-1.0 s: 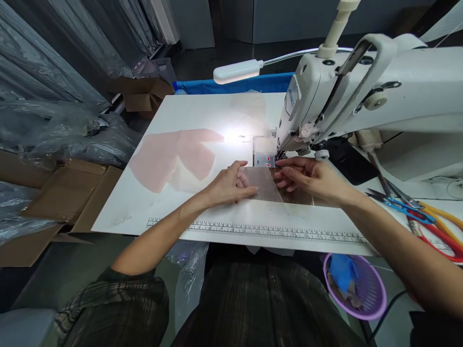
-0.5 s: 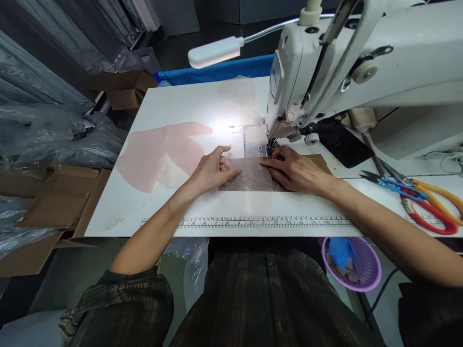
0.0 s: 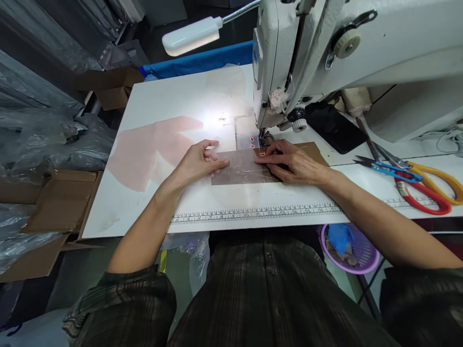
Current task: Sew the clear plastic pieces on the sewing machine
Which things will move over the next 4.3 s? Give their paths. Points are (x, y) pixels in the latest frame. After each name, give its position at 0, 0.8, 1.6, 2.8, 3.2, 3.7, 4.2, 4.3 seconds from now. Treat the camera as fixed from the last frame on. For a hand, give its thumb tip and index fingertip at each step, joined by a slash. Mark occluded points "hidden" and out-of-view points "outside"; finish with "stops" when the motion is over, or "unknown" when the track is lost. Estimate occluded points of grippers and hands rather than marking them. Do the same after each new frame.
translucent pinkish plastic piece: (239, 169) (238, 167) (245, 164) (249, 162) (248, 160) (250, 150) (250, 158) (250, 160)
left hand: (230, 164)/(221, 145) (230, 164)/(221, 144) (254, 151)/(261, 143) (257, 160)/(258, 158) (257, 159)/(258, 149) (252, 155)/(256, 145) (253, 174)/(251, 176) (253, 174)/(252, 176)
right hand: (268, 166)/(254, 165) (272, 175)/(257, 176) (271, 167)/(256, 162) (272, 164)/(259, 159) (272, 164)/(259, 157) (280, 153)/(267, 150) (273, 174)/(263, 167) (267, 186)/(261, 175)

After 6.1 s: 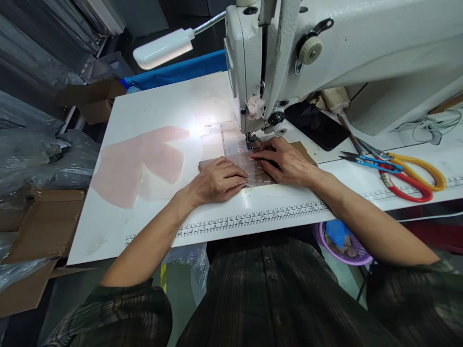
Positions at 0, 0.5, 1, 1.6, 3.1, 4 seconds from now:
translucent pinkish plastic piece: (239, 159) (238, 155) (233, 155) (232, 153) (227, 143) (223, 137)
left hand: (245, 184)/(247, 186) (246, 182)/(245, 189) (245, 181)/(247, 181) (245, 182)/(248, 172) (243, 172)/(248, 154) (245, 166)/(246, 145)
right hand: (261, 163)/(249, 158) (263, 166)/(250, 164) (261, 165)/(250, 157) (261, 166)/(249, 158) (260, 161)/(247, 154) (271, 140)/(276, 148)

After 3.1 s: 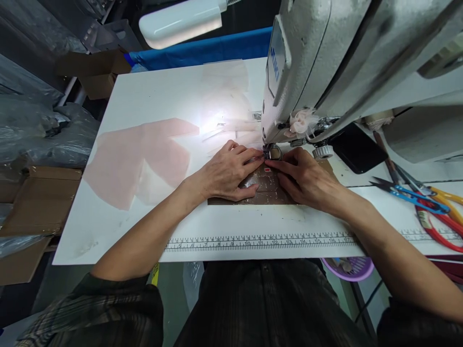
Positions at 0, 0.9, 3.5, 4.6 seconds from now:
translucent pinkish plastic piece: (242, 149) (239, 142) (234, 163) (238, 166)
blue thread snips: (413, 197) (413, 197) (413, 197) (401, 198)
left hand: (257, 185)/(264, 164) (260, 178)/(263, 153) (260, 161)/(261, 145) (256, 164)/(259, 139)
right hand: (278, 176)/(264, 164) (295, 153)/(297, 161) (342, 143)/(333, 140) (390, 218)/(382, 200)

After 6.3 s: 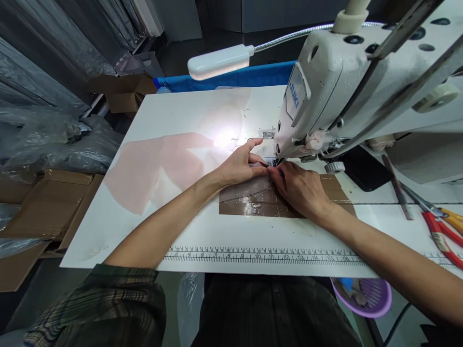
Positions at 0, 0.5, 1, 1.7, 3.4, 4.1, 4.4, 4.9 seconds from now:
translucent pinkish plastic piece: hidden hidden hidden hidden hidden (144, 177) (145, 177) (185, 196)
blue thread snips: (279, 172) (302, 173) (296, 173) (283, 170) (396, 213) (426, 230) stops
right hand: (270, 170)/(277, 175) (296, 171)/(297, 184) (285, 173)/(284, 176) (271, 170)/(276, 171) (369, 198)/(369, 191) (294, 190)/(290, 186) (296, 192)/(293, 187) (286, 215)/(278, 194)

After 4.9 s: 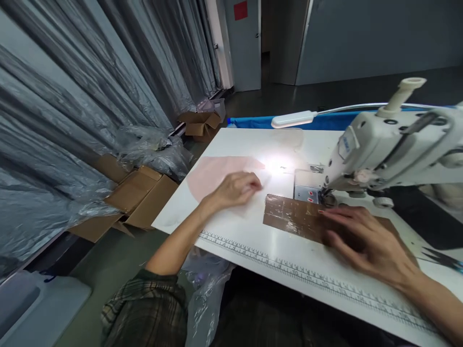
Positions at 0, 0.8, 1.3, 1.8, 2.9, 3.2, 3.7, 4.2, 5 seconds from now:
translucent pinkish plastic piece: (242, 198) (318, 227) (307, 216) (312, 211) (327, 223) (327, 223) (298, 216) (295, 217) (295, 223)
left hand: (257, 190)/(259, 192) (326, 247)/(335, 225) (303, 202)/(298, 197) (300, 179)/(290, 188) (303, 226)/(316, 213) (315, 227)/(308, 206) (289, 214)/(288, 194) (287, 200)/(282, 184) (297, 249)/(302, 249)
right hand: (329, 237)/(323, 214) (331, 245)/(307, 227) (321, 211)/(321, 215) (339, 193)/(338, 207) (342, 220)/(353, 223) (324, 217)/(324, 218) (324, 224)/(308, 212) (330, 219)/(313, 207) (327, 221)/(310, 211)

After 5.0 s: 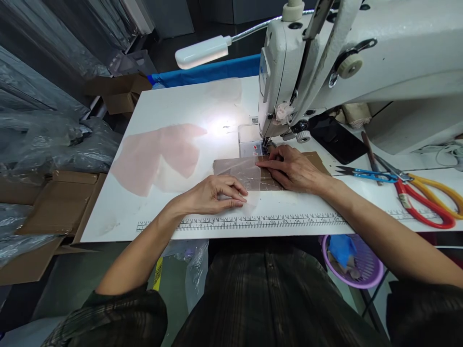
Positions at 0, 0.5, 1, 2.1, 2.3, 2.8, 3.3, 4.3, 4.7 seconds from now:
translucent pinkish plastic piece: (242, 183) (243, 180) (243, 179) (247, 177) (247, 177) (248, 174) (248, 171) stops
left hand: (244, 207)/(249, 205) (240, 189)/(243, 192) (249, 202)/(257, 202) (250, 198)/(256, 195) (250, 197)/(256, 194) (257, 194)/(252, 180) (259, 165)/(260, 156) (262, 168)/(262, 152) (261, 166)/(262, 152)
right hand: (269, 172)/(255, 167) (269, 173)/(256, 166) (271, 174)/(257, 169) (277, 173)/(261, 168) (277, 172)/(260, 167) (275, 180)/(259, 179) (276, 176)/(261, 173) (276, 173)/(261, 168) (277, 173)/(262, 168)

